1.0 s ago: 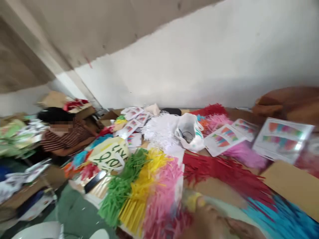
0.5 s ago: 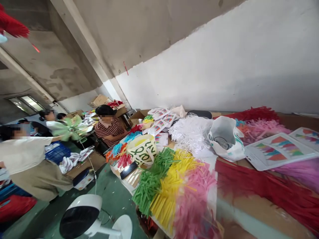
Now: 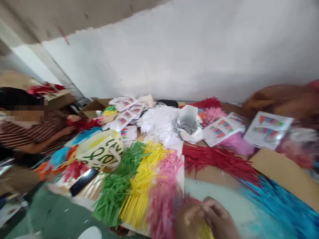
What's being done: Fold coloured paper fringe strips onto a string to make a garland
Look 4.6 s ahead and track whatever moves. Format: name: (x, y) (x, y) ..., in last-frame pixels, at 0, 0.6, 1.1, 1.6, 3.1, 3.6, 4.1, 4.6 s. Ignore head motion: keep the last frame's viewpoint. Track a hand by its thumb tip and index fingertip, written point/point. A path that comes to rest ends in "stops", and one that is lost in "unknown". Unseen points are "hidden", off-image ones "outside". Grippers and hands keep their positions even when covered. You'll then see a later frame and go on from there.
yellow paper tassel: (204, 229) (186, 224) (213, 232) outside (238, 225) outside outside outside
left hand: (203, 211)/(204, 209) (172, 198)/(174, 204) (204, 201)/(199, 202) unknown
right hand: (204, 204)/(204, 212) (201, 175)/(198, 174) (192, 174)/(192, 173) (247, 223)/(240, 218) (252, 225)/(253, 229) (258, 232)/(260, 235) (257, 238)/outside outside

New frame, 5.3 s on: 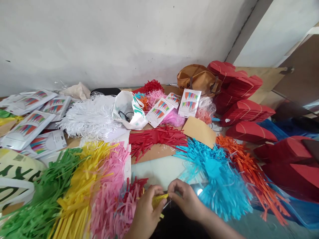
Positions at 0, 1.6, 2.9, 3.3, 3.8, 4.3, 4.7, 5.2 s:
yellow paper tassel: (159, 202) (161, 209) (167, 198) (166, 215) (154, 217) (159, 213) (156, 213) (159, 211)
white garland string: (167, 200) hidden hidden (184, 183) (179, 177) (174, 184) (171, 184) (161, 192)
left hand: (164, 196)/(164, 193) (162, 191)/(161, 193) (166, 183)/(165, 185) (165, 188)/(165, 193) (158, 193)/(155, 194) (162, 192)/(158, 193) (159, 192)/(158, 191) (164, 188)/(158, 192)
right hand: (169, 194)/(169, 195) (165, 189)/(161, 197) unknown

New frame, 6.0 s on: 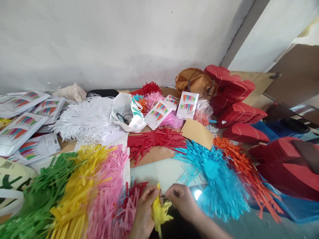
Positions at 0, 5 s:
yellow paper tassel: (159, 211) (122, 201)
left hand: (160, 190)/(156, 191) (138, 180)/(144, 166)

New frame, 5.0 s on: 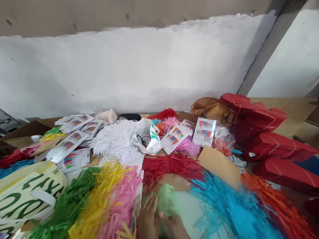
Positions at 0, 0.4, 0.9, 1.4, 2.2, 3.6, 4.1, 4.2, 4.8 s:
light green paper fringe strip: (167, 199) (165, 192) (179, 210) stops
left hand: (151, 211)/(158, 194) (149, 201)/(158, 189) (179, 223)/(184, 216) (173, 211)/(173, 210) (172, 211)/(172, 212) (173, 212)/(172, 209) (180, 221)/(183, 213) (180, 221)/(182, 211) (174, 217)/(181, 211)

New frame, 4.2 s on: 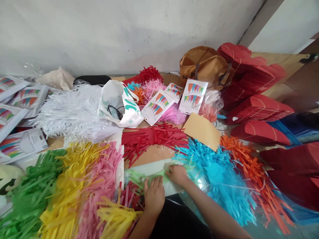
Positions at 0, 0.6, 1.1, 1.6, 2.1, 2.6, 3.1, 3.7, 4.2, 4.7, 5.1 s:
left hand: (162, 186)/(164, 177) (156, 184)/(163, 178) (153, 183)/(159, 183) (153, 184)/(157, 184) (153, 179)/(153, 183) (154, 178)/(154, 180) (158, 181)/(162, 183) (154, 181)/(156, 183) (157, 182)/(157, 177) (158, 187)/(162, 187) (157, 188)/(161, 187)
right hand: (170, 170)/(172, 171) (171, 177)/(168, 177) (171, 177)/(169, 178) (168, 177)/(168, 179) (167, 174)/(169, 176) (166, 175)/(168, 175) (171, 179)/(168, 177) (171, 177)/(171, 178) (171, 178)/(170, 177) (173, 183)/(170, 181) (172, 182)/(170, 182)

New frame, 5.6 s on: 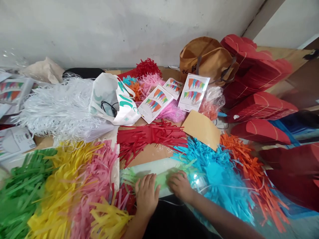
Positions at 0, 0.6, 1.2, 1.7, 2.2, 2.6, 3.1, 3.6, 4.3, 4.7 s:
light green paper fringe strip: (160, 179) (159, 179) (160, 186) (160, 185) (161, 180) (160, 182) (160, 179) stops
left hand: (158, 184)/(156, 177) (158, 185)/(158, 187) (156, 184)/(157, 185) (155, 180)/(156, 182) (161, 188)/(162, 180) (159, 189)/(160, 180) (154, 184)/(158, 186) (154, 177)/(154, 182) (152, 178)/(156, 178) (152, 181)/(157, 179)
right hand: (170, 186)/(166, 184) (164, 191)/(161, 177) (164, 183)/(166, 185) (166, 180)/(167, 182) (167, 176)/(169, 179) (168, 188)/(164, 185) (166, 182)/(166, 183) (166, 177)/(169, 179) (168, 174)/(168, 173) (165, 177)/(166, 177)

